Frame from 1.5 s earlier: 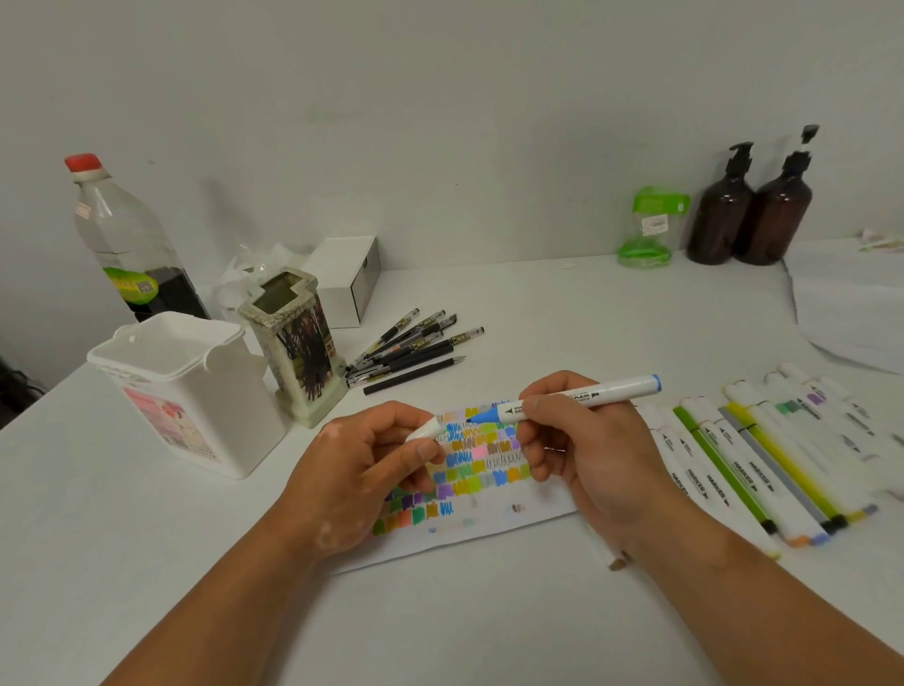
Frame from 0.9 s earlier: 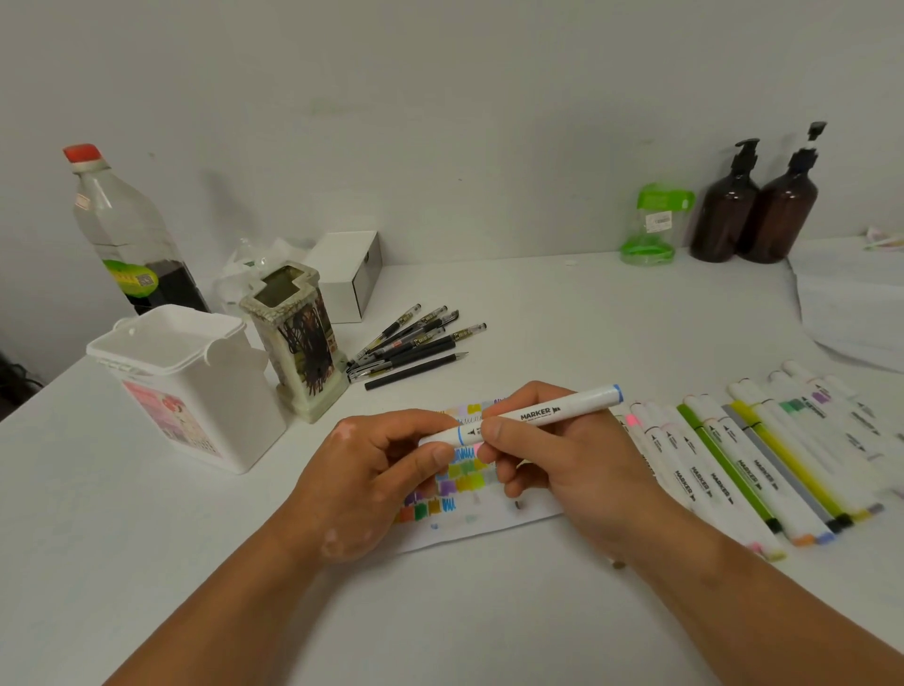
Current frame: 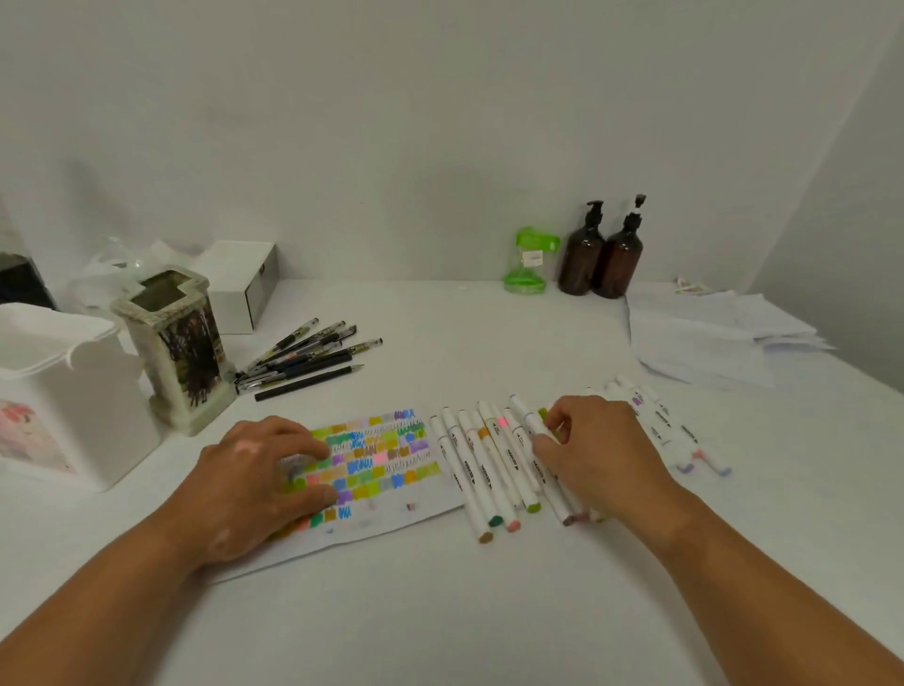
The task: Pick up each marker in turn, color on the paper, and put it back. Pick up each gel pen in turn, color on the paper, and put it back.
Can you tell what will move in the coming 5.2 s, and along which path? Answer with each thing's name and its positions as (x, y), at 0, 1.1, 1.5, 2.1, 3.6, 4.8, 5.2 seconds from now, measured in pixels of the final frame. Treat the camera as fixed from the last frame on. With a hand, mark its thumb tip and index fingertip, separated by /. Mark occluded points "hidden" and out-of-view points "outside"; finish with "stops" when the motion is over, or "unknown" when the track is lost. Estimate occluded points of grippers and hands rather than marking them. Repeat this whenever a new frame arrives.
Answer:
black gel pen without cap: (308, 382) (308, 382) (308, 382) (308, 382) (452, 443) (463, 457) (510, 439)
white marker with ochre end: (460, 478) (460, 455) (460, 447) (507, 445) hidden hidden hidden
left hand: (338, 492)/(334, 453) (317, 491)/(316, 450) (316, 499)/(319, 457) (367, 501)/(371, 460) (359, 501)/(356, 460) (354, 503)/(353, 461) (334, 442)/(335, 417)
right hand: (538, 434)/(544, 430) (408, 493)/(423, 418) (448, 452)/(454, 405) (503, 450)/(502, 404) (407, 469)/(406, 479) (426, 479)/(428, 486) (481, 447)/(465, 445)

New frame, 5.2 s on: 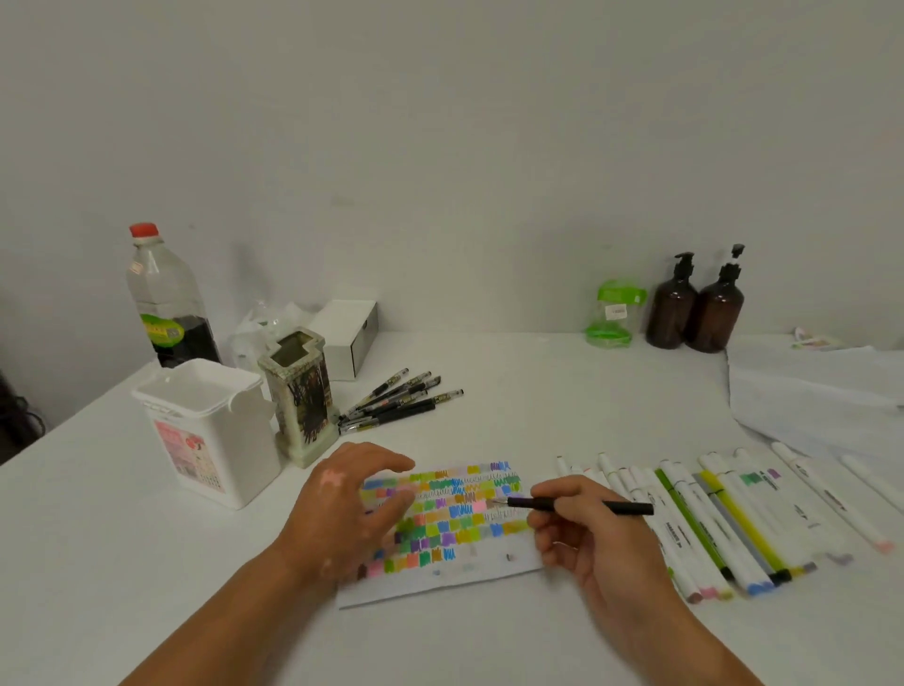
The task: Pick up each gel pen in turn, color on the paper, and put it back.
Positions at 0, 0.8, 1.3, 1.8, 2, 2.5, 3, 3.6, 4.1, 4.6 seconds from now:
black gel pen without cap: (572, 505) outside hidden hidden hidden hidden hidden hidden hidden hidden
black gel pen with clear cap: hidden hidden hidden hidden hidden hidden (397, 408) (477, 460) (507, 479) (528, 501)
left hand: (415, 489)/(416, 466) outside outside outside outside (319, 555)/(330, 551) (380, 430)/(390, 419) (464, 465)/(477, 454) (492, 486)/(496, 494) (460, 524)/(461, 503)
right hand: (548, 508)/(531, 505) outside outside outside outside (501, 595)/(505, 591) (524, 481)/(526, 469) (503, 469)/(509, 443) (486, 477)/(494, 480) (477, 528)/(483, 525)

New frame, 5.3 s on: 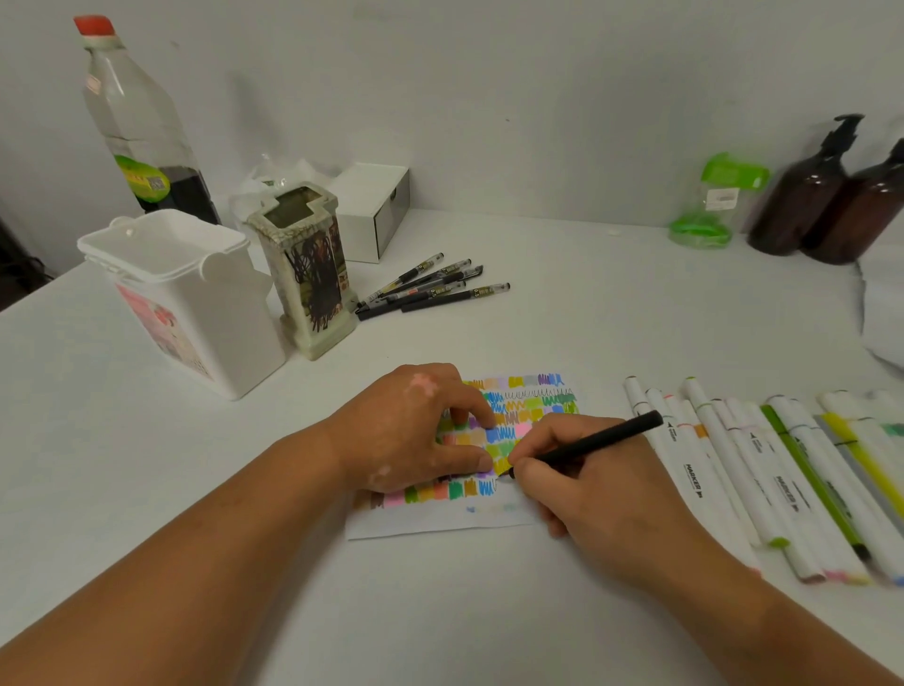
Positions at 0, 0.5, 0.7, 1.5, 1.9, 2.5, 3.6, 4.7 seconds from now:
black gel pen with clear cap: (581, 447) (586, 446) (600, 439) (670, 387) (624, 394) (590, 456) (647, 481) (647, 481)
black gel pen with clear cap: (455, 297) (455, 297) (455, 297) (455, 297) (455, 297) (455, 297) (455, 297) (483, 302)
left hand: (498, 459)/(499, 419) (498, 459)/(500, 413) (495, 447)/(494, 392) (511, 406)/(514, 367) (542, 423)/(536, 400) (521, 422)/(535, 414) (465, 448)/(457, 386) (463, 450)/(459, 391)
right hand: (518, 466)/(516, 475) (526, 463)/(528, 479) (534, 453)/(541, 468) (615, 397)/(610, 391) (576, 402)/(558, 392) (606, 393)/(565, 437) (499, 307)/(488, 288) (505, 311)/(483, 287)

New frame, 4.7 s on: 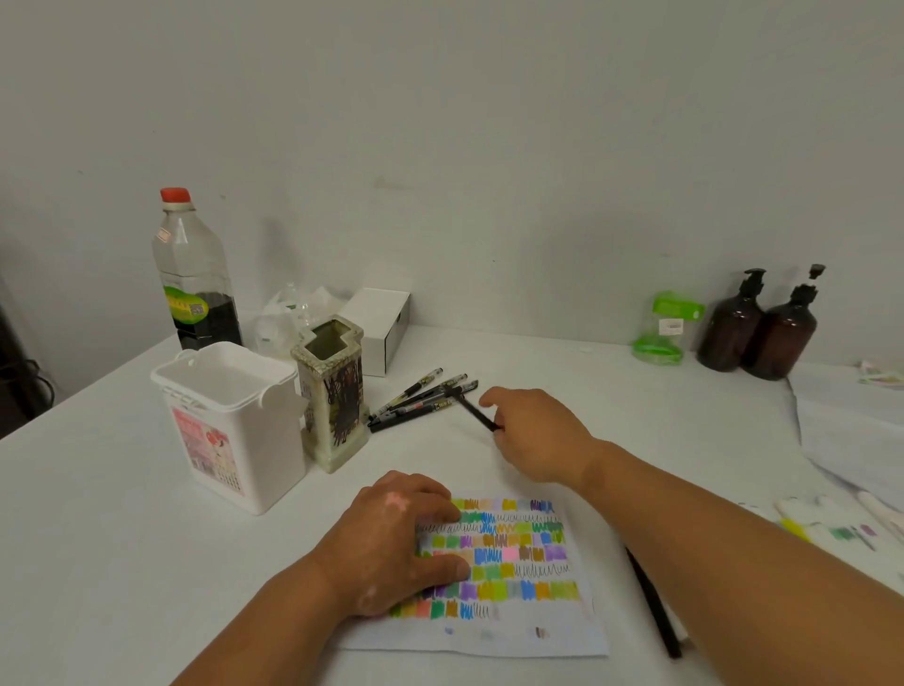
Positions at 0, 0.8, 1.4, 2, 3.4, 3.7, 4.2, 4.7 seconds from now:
black gel pen with clear cap: (483, 417) (538, 511) (592, 505) (545, 551) (603, 514) (626, 507) (604, 501) (555, 518)
left hand: (477, 562)/(467, 503) (513, 525)/(529, 519) (478, 574)/(474, 534) (473, 570)/(463, 526) (455, 528)/(458, 504) (472, 503)/(474, 501) (479, 514)/(497, 501) (498, 534)/(514, 515)
right hand: (504, 426)/(483, 404) (511, 523)/(516, 510) (574, 496)/(544, 501) (488, 583)/(488, 589) (541, 535)/(547, 536) (554, 512)/(555, 499) (577, 501)/(564, 500) (524, 520)/(532, 519)

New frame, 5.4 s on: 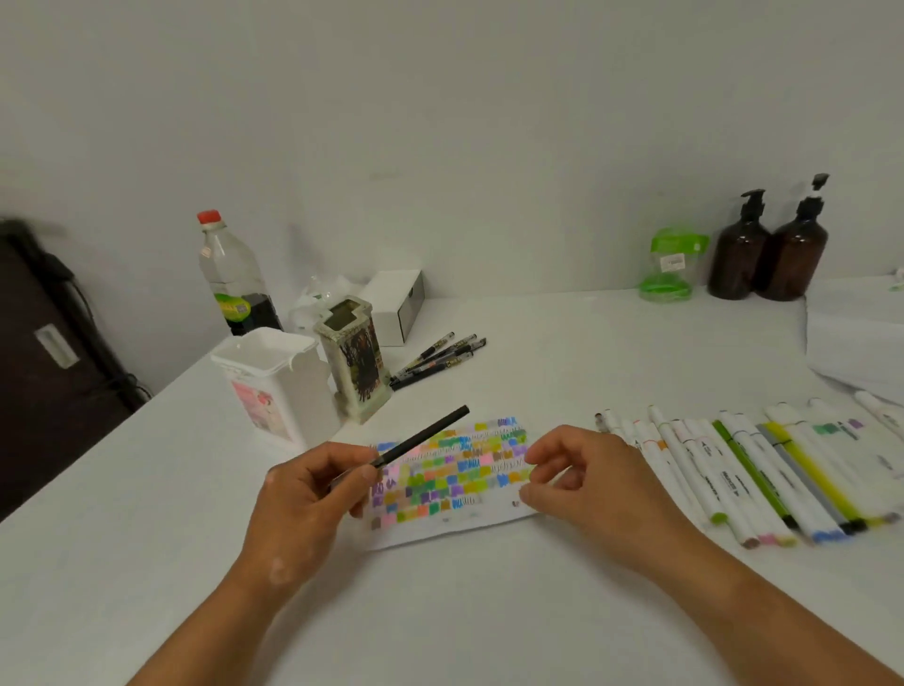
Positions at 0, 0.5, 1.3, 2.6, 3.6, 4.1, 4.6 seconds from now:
paper with colored swatches: (455, 480) (455, 480) (455, 480) (455, 480) (493, 537) (503, 546) (503, 546)
black gel pen with clear cap: (403, 448) outside hidden hidden hidden hidden hidden
black gel pen with clear cap: (431, 371) (431, 371) (431, 371) (431, 371) (482, 387) (507, 411) (518, 426)
left hand: (371, 467)/(380, 459) outside outside (429, 399)/(438, 379) (482, 395)/(488, 395) (477, 400)/(465, 378) (504, 426)/(515, 423)
right hand: (518, 492)/(527, 470) outside outside (523, 426)/(527, 427) (529, 436)/(534, 424) (535, 426)/(538, 420) (533, 424)/(536, 416)

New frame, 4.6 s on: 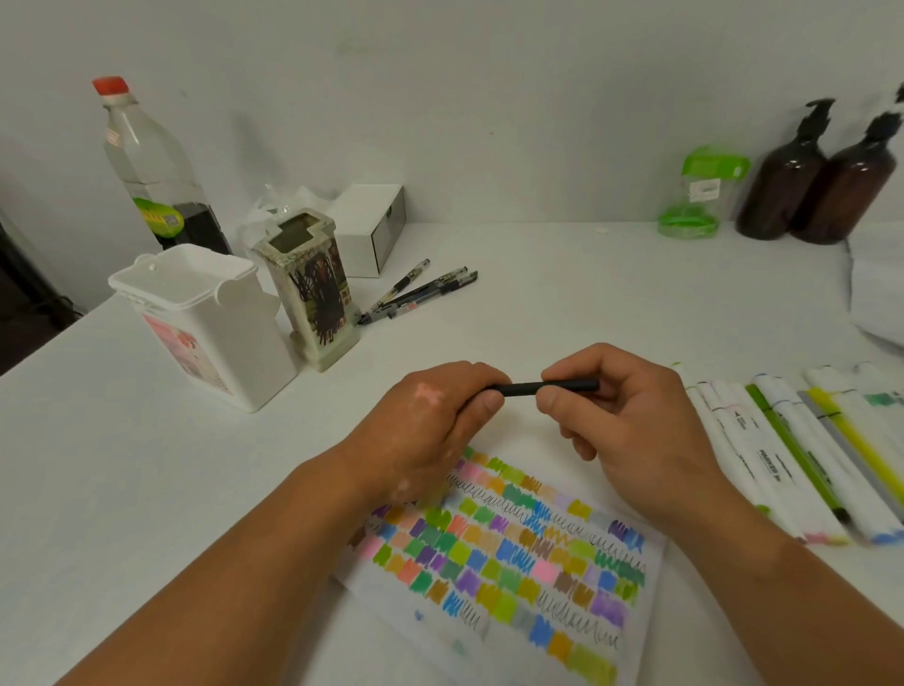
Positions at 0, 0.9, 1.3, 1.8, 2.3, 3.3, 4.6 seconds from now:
paper with colored swatches: (497, 569) (470, 473) (455, 460) stops
black gel pen with clear cap: (516, 389) (598, 413) (571, 434) (553, 447) (561, 439) (639, 377) (563, 480)
left hand: (499, 391)/(512, 386) (477, 434)/(437, 424) (486, 457)/(457, 425) (487, 460)/(456, 423) (488, 462)/(455, 423) (482, 386)/(494, 363) (512, 421)/(532, 409)
right hand: (537, 391)/(543, 382) (542, 425)/(536, 430) (501, 462)/(507, 472) (490, 470)/(489, 477) (501, 465)/(502, 471) (575, 377)/(574, 374) (518, 444)/(537, 437)

